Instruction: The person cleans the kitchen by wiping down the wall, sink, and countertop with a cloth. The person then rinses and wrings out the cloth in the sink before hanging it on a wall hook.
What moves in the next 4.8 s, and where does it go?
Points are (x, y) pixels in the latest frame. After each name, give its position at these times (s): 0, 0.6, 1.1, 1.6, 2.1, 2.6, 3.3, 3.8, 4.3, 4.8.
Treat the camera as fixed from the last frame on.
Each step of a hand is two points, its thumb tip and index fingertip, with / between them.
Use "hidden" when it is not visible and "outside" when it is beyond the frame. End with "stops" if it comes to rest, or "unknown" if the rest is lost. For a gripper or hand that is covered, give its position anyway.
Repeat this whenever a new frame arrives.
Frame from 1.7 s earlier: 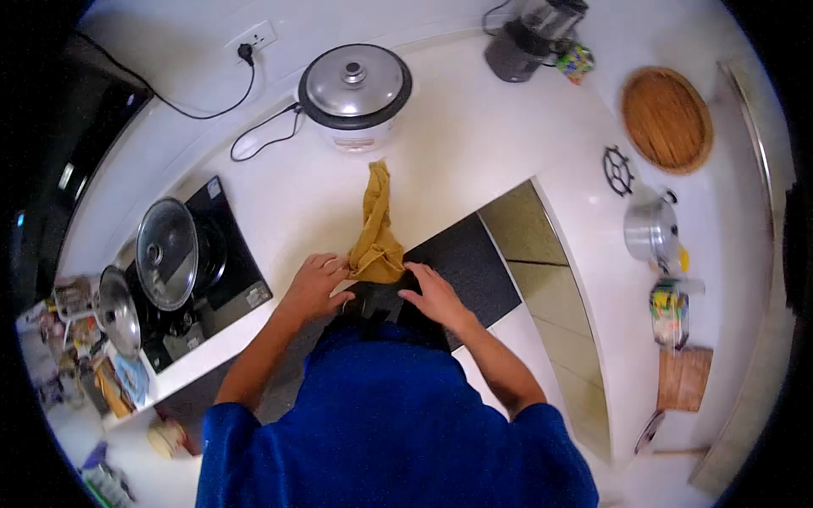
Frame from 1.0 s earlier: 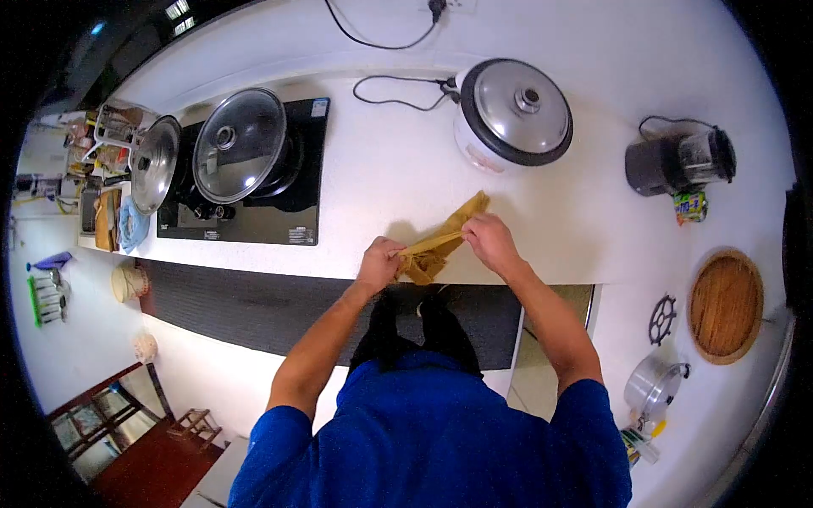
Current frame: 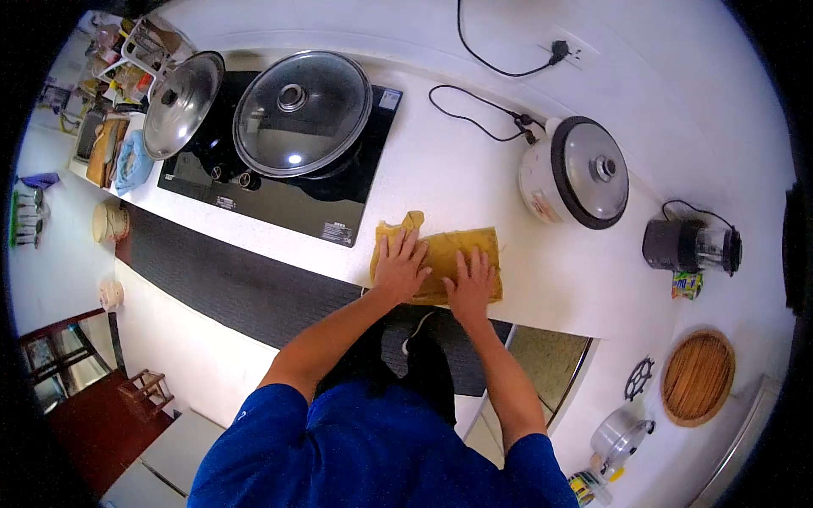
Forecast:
yellow cleaning cloth: (438, 260) (447, 144) (443, 163) (438, 235) (441, 130) (463, 235) (508, 231) (533, 262) (602, 218) (608, 197)
left hand: (428, 268)/(425, 238) (439, 134)/(436, 109) (439, 163)/(441, 139) (433, 239)/(434, 208) (431, 123)/(429, 99) (460, 247)/(455, 221) (509, 236)/(503, 209) (522, 271)/(522, 248) (608, 216)/(611, 199) (613, 194)/(613, 178)
right hand: (447, 277)/(461, 252) (446, 134)/(462, 115) (445, 163)/(456, 142) (437, 241)/(444, 216) (435, 127)/(439, 106) (462, 239)/(463, 215) (511, 232)/(511, 208) (530, 270)/(538, 250) (608, 217)/(614, 205) (617, 197)/(624, 187)

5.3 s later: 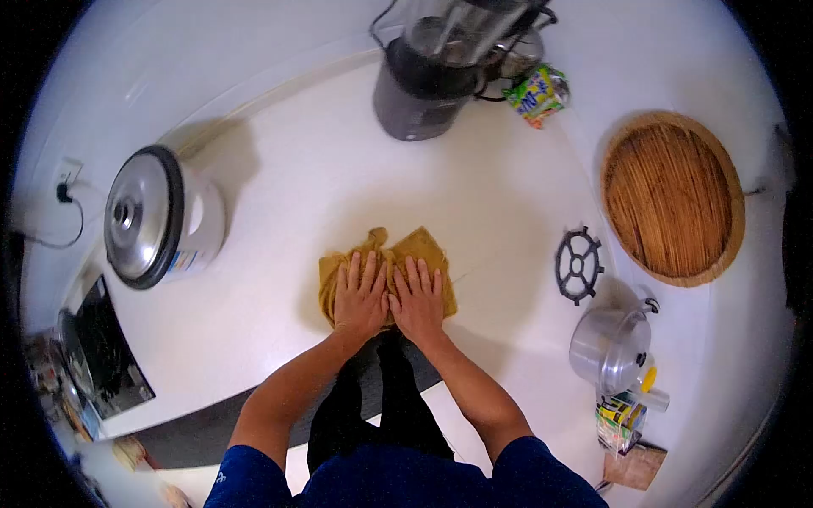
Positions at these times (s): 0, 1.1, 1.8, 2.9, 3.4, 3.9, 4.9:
yellow cleaning cloth: (387, 279) (494, 149) (458, 290) (509, 258) (498, 344) (547, 448) (532, 445)
left hand: (388, 284)/(382, 257) (489, 144)/(492, 126) (456, 294)/(469, 273) (498, 250)/(511, 234) (485, 334)/(502, 321) (545, 452)/(554, 452) (522, 450)/(533, 452)
right hand: (392, 287)/(398, 260) (496, 143)/(506, 130) (457, 295)/(481, 278) (508, 260)/(525, 248) (494, 345)/(515, 339) (539, 451)/(545, 454) (518, 453)/(513, 461)

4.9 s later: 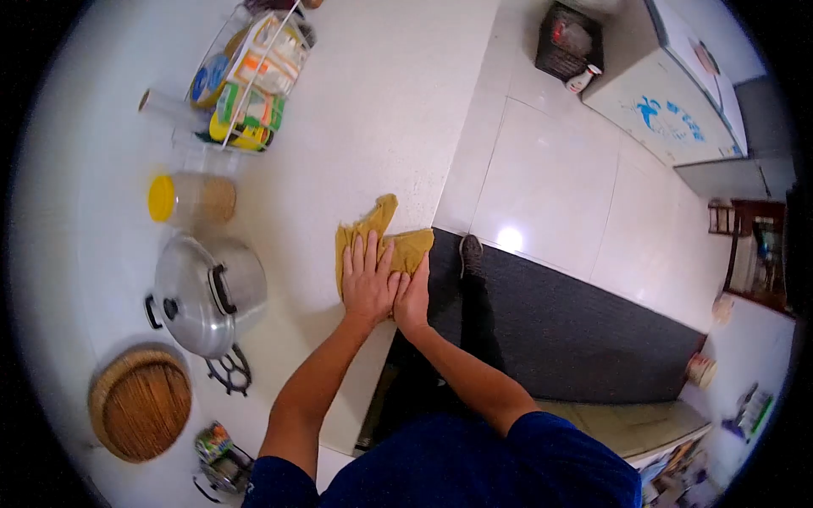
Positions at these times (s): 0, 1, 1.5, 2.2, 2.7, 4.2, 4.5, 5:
yellow cleaning cloth: (380, 251) (458, 11) (434, 88) outside outside outside outside outside
left hand: (398, 262)/(390, 230) (472, 9)/outside (452, 94)/(445, 70) outside outside unknown
right hand: (406, 262)/(428, 239) (484, 7)/(492, 17) (461, 84)/(484, 79) outside outside outside outside outside

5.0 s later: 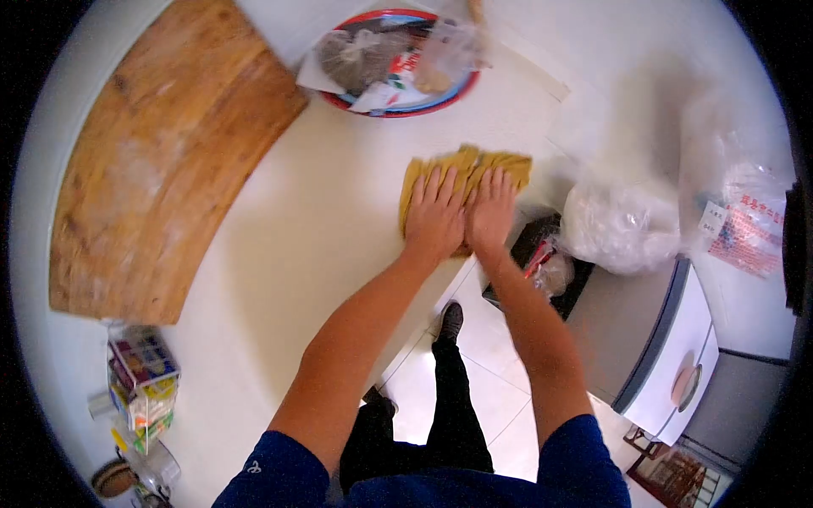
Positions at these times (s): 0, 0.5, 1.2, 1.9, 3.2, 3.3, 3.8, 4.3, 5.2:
yellow cleaning cloth: (461, 194) (329, 235) (307, 172) (215, 419) outside (258, 506) outside (262, 492) (224, 503)
left hand: (461, 207)/(457, 181) (325, 253)/(313, 228) (299, 183)/(286, 169) (225, 433)/(211, 424) outside outside outside (268, 497)/(266, 497) (225, 506)/(224, 507)
right hand: (471, 190)/(488, 168) (323, 230)/(319, 199) (313, 158)/(309, 133) (207, 413)/(191, 397) (268, 507)/(260, 507) (265, 507)/(258, 507) outside (267, 488)/(254, 488) (225, 502)/(216, 502)

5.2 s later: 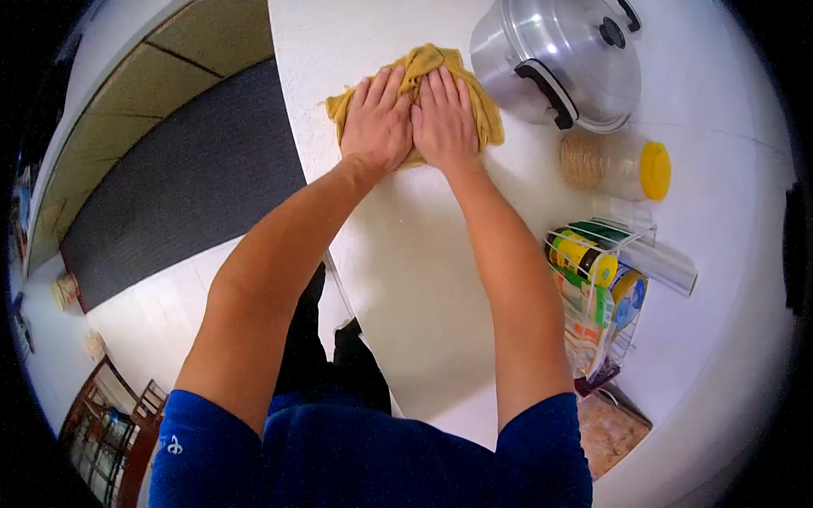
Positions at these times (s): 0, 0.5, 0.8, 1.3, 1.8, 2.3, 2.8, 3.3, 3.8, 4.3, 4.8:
yellow cleaning cloth: (415, 105) (414, 208) (455, 351) (472, 227) (471, 198) (448, 355) (472, 207) (456, 287) (432, 328) (405, 56) (391, 71)
left hand: (412, 109)/(407, 83) (417, 222)/(408, 194) (449, 367)/(450, 345) (466, 246)/(469, 213) (461, 222)/(463, 189) (432, 368)/(434, 347) (461, 216)/(468, 182) (446, 307)/(449, 279) (415, 343)/(421, 319) (398, 64)/(400, 35) (382, 98)/(378, 67)
right hand: (414, 104)/(427, 72) (419, 210)/(433, 178) (452, 359)/(468, 338) (466, 232)/(492, 203) (467, 208)/(491, 181) (449, 357)/(465, 339) (472, 191)/(494, 166) (457, 285)/(476, 260) (433, 324)/(442, 296) (410, 47)/(418, 16) (397, 68)/(404, 35)

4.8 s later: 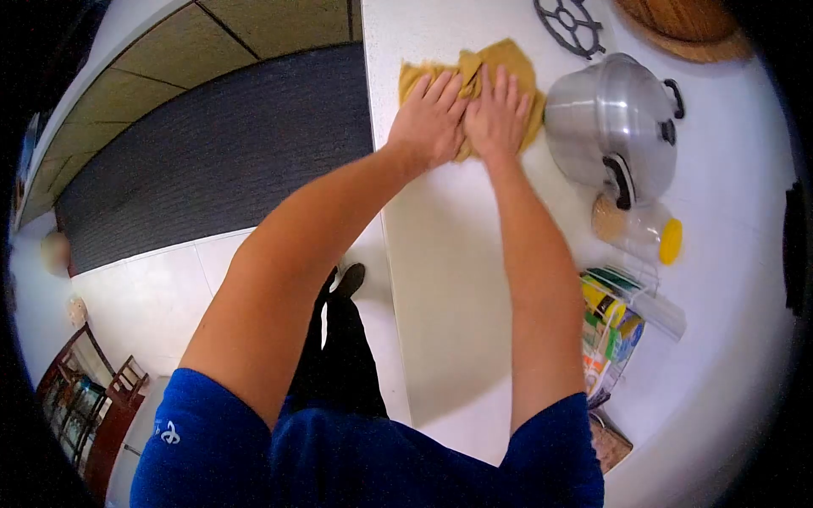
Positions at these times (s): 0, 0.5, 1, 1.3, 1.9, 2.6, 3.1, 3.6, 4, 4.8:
yellow cleaning cloth: (473, 99) (445, 337) (406, 366) (308, 492) (90, 365) (82, 198) (60, 175) (33, 199) hidden hidden
left hand: (463, 124)/(462, 93) (421, 350)/(437, 326) (433, 473)/(469, 468) outside (146, 354)/(143, 335) (137, 340)/(141, 339) (106, 305)/(110, 303) (73, 305)/(75, 303) (54, 287)/(56, 286) (43, 280)/(44, 278)
right hand: (476, 97)/(489, 66) (442, 347)/(458, 326) (428, 374)/(411, 351) (286, 471)/(249, 445) (83, 355)/(80, 349) (82, 207)/(83, 202) (63, 189)/(61, 191) (35, 211)/(37, 207) unknown

